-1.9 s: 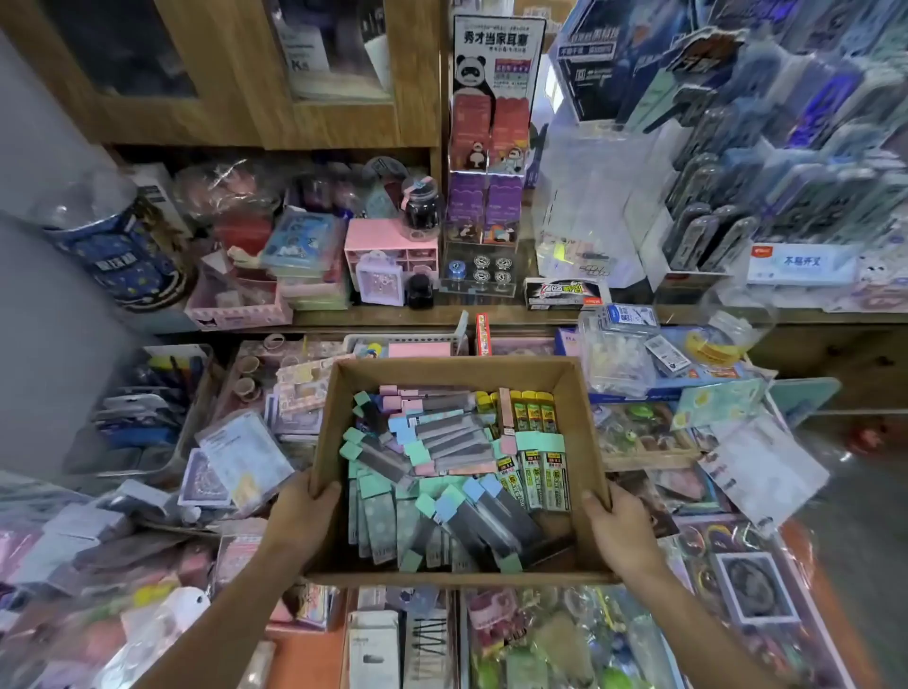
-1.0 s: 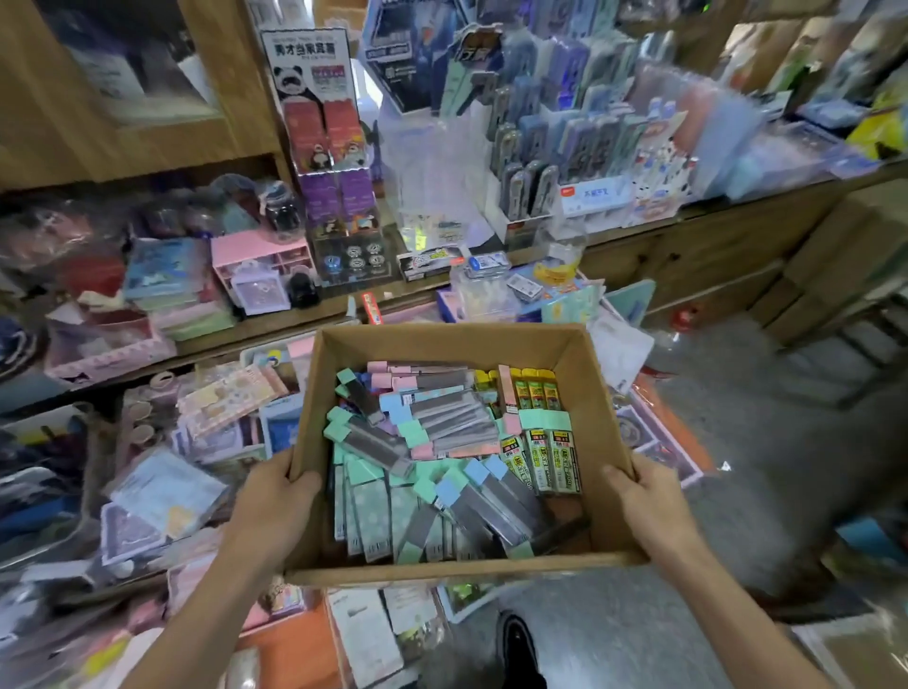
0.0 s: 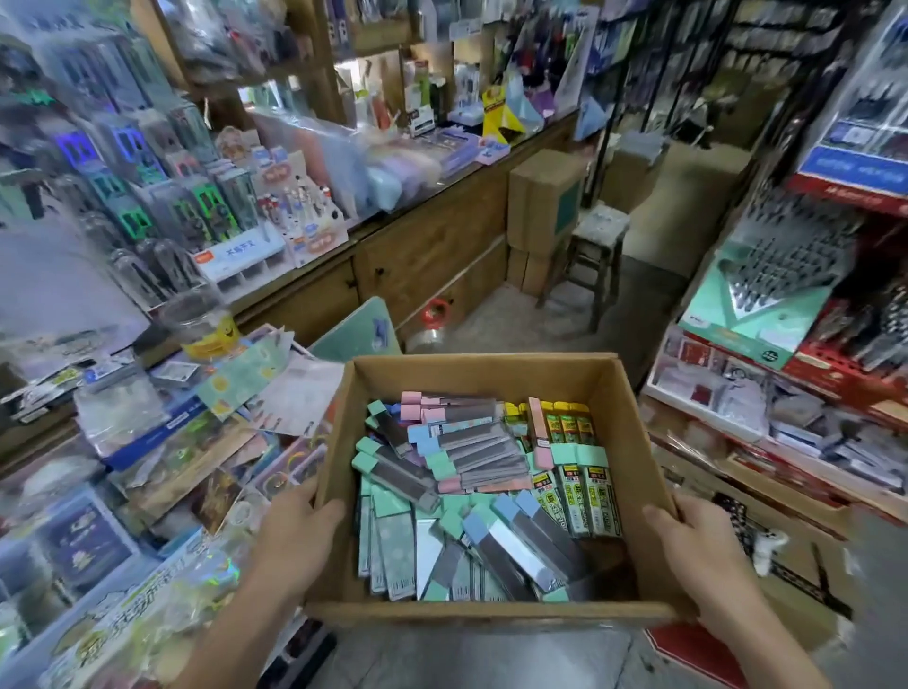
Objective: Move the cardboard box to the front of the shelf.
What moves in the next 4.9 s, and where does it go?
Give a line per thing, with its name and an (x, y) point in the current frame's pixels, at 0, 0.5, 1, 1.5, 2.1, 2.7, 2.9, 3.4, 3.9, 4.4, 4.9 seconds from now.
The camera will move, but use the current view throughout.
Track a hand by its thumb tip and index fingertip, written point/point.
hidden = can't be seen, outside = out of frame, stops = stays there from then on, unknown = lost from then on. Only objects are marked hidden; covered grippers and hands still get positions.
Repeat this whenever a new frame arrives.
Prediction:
brown cardboard box: (490, 490) (540, 350) (564, 257) (578, 198) (595, 153) (591, 133) (584, 135) (572, 144) (565, 150) (562, 159) (558, 162)
left hand: (336, 511)/(351, 516) (439, 331)/(454, 330) (485, 234)/(495, 228) (517, 174)/(523, 167) (547, 134)/(554, 132) (559, 128)/(563, 123) (555, 133)/(558, 129) (559, 143)/(560, 137) (553, 153)/(554, 151) (549, 168)/(545, 163) (543, 165)/(548, 161)
right hand: (645, 506)/(631, 514) (655, 360)/(644, 361) (651, 259)/(643, 259) (650, 191)/(643, 191) (654, 139)/(648, 141) (631, 113)/(633, 117) (619, 110)/(619, 116) (591, 122)/(596, 128) (584, 125)/(588, 128) (580, 133)/(581, 134) (576, 139)/(582, 141)

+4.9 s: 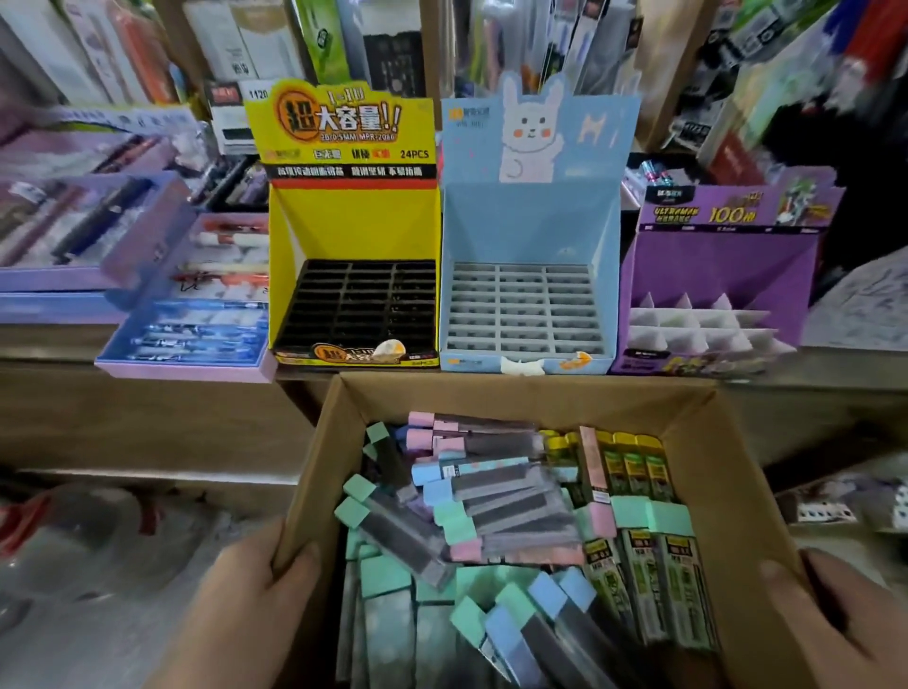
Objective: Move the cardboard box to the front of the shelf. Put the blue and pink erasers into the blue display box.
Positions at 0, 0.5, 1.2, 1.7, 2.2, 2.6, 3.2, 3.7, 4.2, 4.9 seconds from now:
brown cardboard box: (532, 554) (523, 645) (513, 477) stops
slim blue-capped eraser: hidden hidden (465, 471) (472, 484) (490, 451) (474, 405) (491, 414) (521, 358) (505, 296) (492, 218)
slim blue-capped eraser: hidden hidden (472, 493) (476, 494) (490, 462) (471, 416) (458, 425) (406, 398) (374, 391) (372, 392)
slim green-capped eraser: hidden hidden (488, 512) (484, 503) (495, 473) (477, 448) (440, 454) (379, 426) (353, 419) (352, 423)
slim green-capped eraser: hidden hidden (493, 521) (487, 513) (501, 484) (475, 469) (432, 443) (379, 411) (347, 406) (345, 410)
left hand: (315, 551)/(317, 569) (330, 500)/(327, 428) (433, 523)/(448, 470) (440, 519)/(444, 482) (461, 495)/(458, 448) (499, 419)/(504, 416) (463, 420)/(476, 397) (408, 398)/(425, 388) (380, 392)/(389, 377) (373, 389)/(379, 372)
right hand: (751, 562)/(770, 601) (716, 517)/(733, 459) (501, 526)/(476, 442) (491, 511)/(492, 474) (509, 483)/(488, 453) (469, 456)/(455, 419) (499, 446)/(476, 425) (520, 366)/(503, 356) (515, 313)/(497, 285) (492, 233)/(492, 215)

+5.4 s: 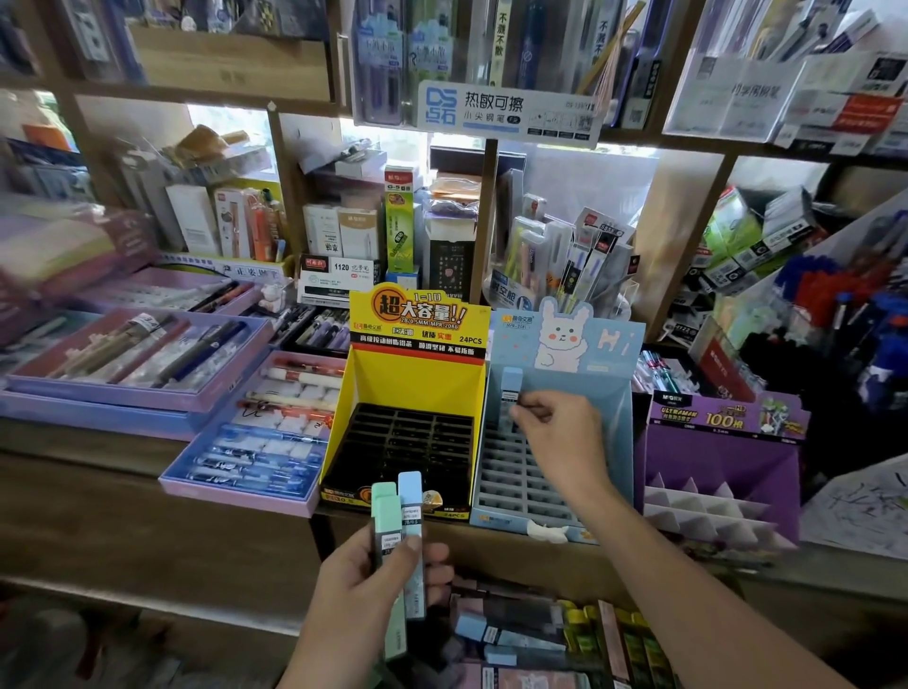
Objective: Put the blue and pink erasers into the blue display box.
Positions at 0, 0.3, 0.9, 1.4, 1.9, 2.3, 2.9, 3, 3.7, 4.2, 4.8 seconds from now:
slim blue-capped eraser: (413, 544) (415, 546) (431, 549) (470, 520) (540, 401) (527, 398) stops
slim green-capped eraser: (390, 574) (394, 574) (406, 577) (406, 574) (394, 576) (395, 575) (412, 559) (413, 559) (430, 557) (528, 462) (555, 406)
slim green-capped eraser: (386, 560) (388, 562) (401, 563) (402, 561) (385, 561) (385, 561) (392, 554) (393, 554) stops
left hand: (417, 543)/(426, 529) (420, 544)/(427, 531) (433, 546)/(444, 526) (436, 548)/(446, 528) (420, 542)/(424, 548) (405, 543)/(424, 539) (413, 539)/(428, 528) (416, 539)/(428, 525) (431, 540)/(444, 519) (409, 530)/(433, 529) (407, 533)/(429, 533)
right hand: (514, 407)/(509, 407) (506, 407)/(504, 420) (484, 463)/(478, 458) (476, 486)/(477, 491) (550, 383)/(554, 382) (537, 388)/(529, 384) (527, 394)/(535, 417) (528, 394)/(538, 418) (453, 500)/(450, 498) (554, 427)/(554, 415) (569, 379)/(566, 377)

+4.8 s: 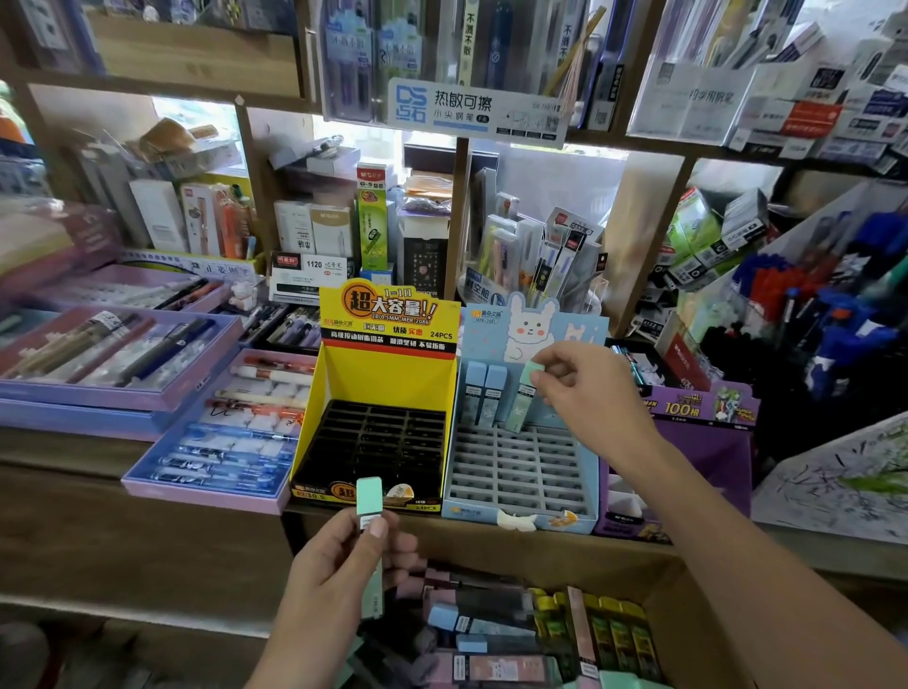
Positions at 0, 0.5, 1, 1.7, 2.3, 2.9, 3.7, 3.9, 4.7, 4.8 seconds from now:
slim green-capped eraser: (370, 547) (370, 547) (371, 547) (377, 548) (409, 534) (547, 396) (535, 397) stops
left hand: (377, 525)/(399, 525) (378, 525)/(398, 524) (379, 526)/(400, 527) (384, 528)/(404, 528) (417, 562)/(430, 549) (442, 632)/(443, 609) (438, 626)/(436, 612) (437, 627)/(438, 614) (431, 640)/(431, 604) (432, 654)/(438, 607)
right hand: (537, 372)/(534, 370) (529, 366)/(523, 358) (526, 369)/(519, 358) (511, 395)/(518, 400) (421, 493)/(423, 490) (565, 368)/(563, 367) (550, 372)/(541, 363) (550, 372)/(541, 372) (531, 479)/(517, 470) (513, 544)/(500, 526)

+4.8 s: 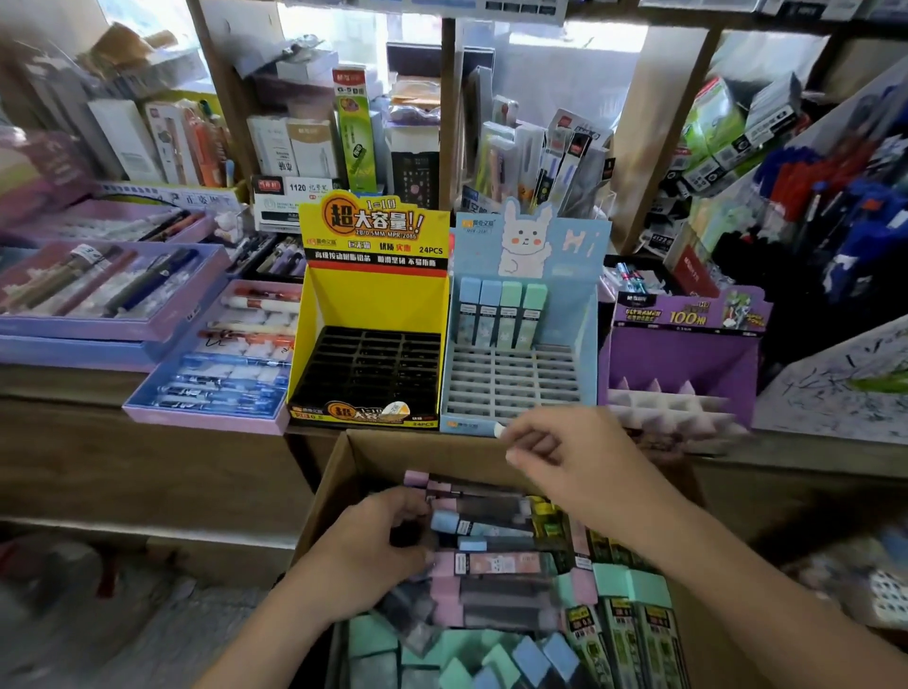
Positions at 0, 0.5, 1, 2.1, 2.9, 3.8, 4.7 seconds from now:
slim blue-capped eraser: (478, 528) (478, 528) (480, 536) (508, 516) (469, 477) (498, 385) (469, 321)
slim blue-capped eraser: (499, 544) (499, 544) (495, 547) (515, 523) (467, 502) (414, 484) (411, 487)
slim pink-capped eraser: hidden hidden hidden hidden (455, 501) (390, 475) (385, 470)
slim pink-capped eraser: (490, 564) (490, 564) (488, 566) (500, 537) (445, 517) (374, 509) (374, 510)
left hand: (433, 553)/(438, 513) (439, 574)/(442, 519) (447, 572)/(445, 513) (454, 575)/(461, 521) (468, 495)/(486, 498) (408, 464)/(425, 461) (408, 467)/(421, 456)
right hand: (508, 452)/(495, 436) (486, 575)/(486, 511) (486, 573)/(486, 516) (499, 558)/(509, 532) (466, 495)/(438, 470) (498, 386)/(486, 378) (480, 325)/(477, 333)

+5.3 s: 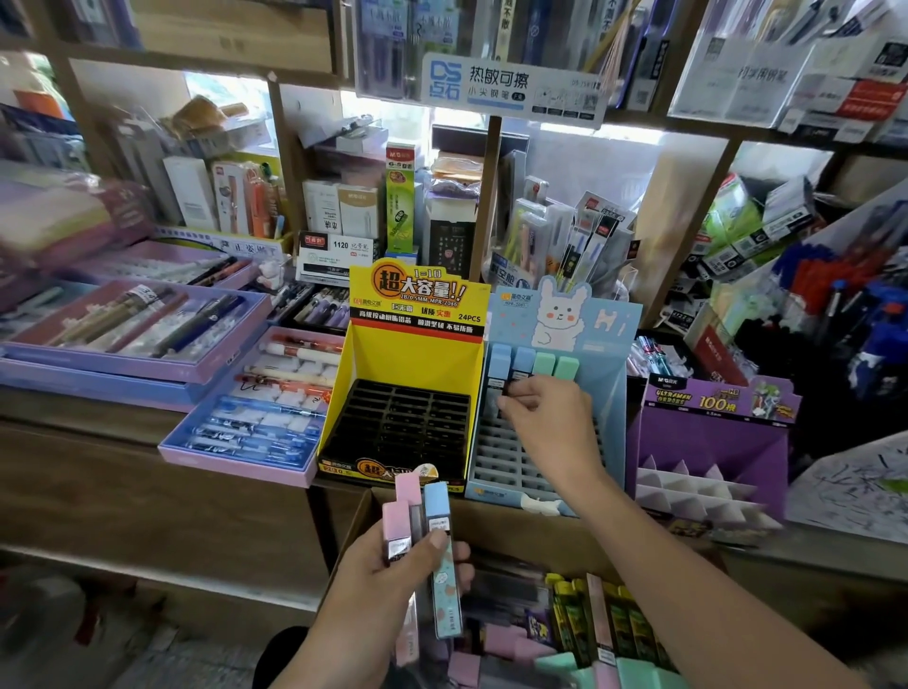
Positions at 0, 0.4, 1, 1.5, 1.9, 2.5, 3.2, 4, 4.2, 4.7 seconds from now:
slim blue-capped eraser: (443, 558) (443, 552) (493, 481) (526, 385) stops
slim pink-capped eraser: (413, 537) (413, 532) (411, 535) (422, 544) (422, 546) (433, 544) (457, 550) (586, 389) (606, 376) (600, 392)
left hand: (439, 537)/(446, 522) (445, 531)/(452, 497) (433, 529)/(441, 527) (434, 533)/(443, 539) (433, 535)/(445, 541) (437, 543)/(445, 538) (456, 556)/(472, 546) (439, 536)/(461, 541) stops
right hand: (505, 397)/(506, 394) (455, 480)/(455, 481) (506, 446)/(507, 449) (546, 364)/(553, 354) (532, 377)/(532, 373) (532, 385)/(535, 379) (482, 499)/(467, 469) (605, 367)/(607, 359) (616, 347)/(620, 341) (606, 367)/(609, 363)

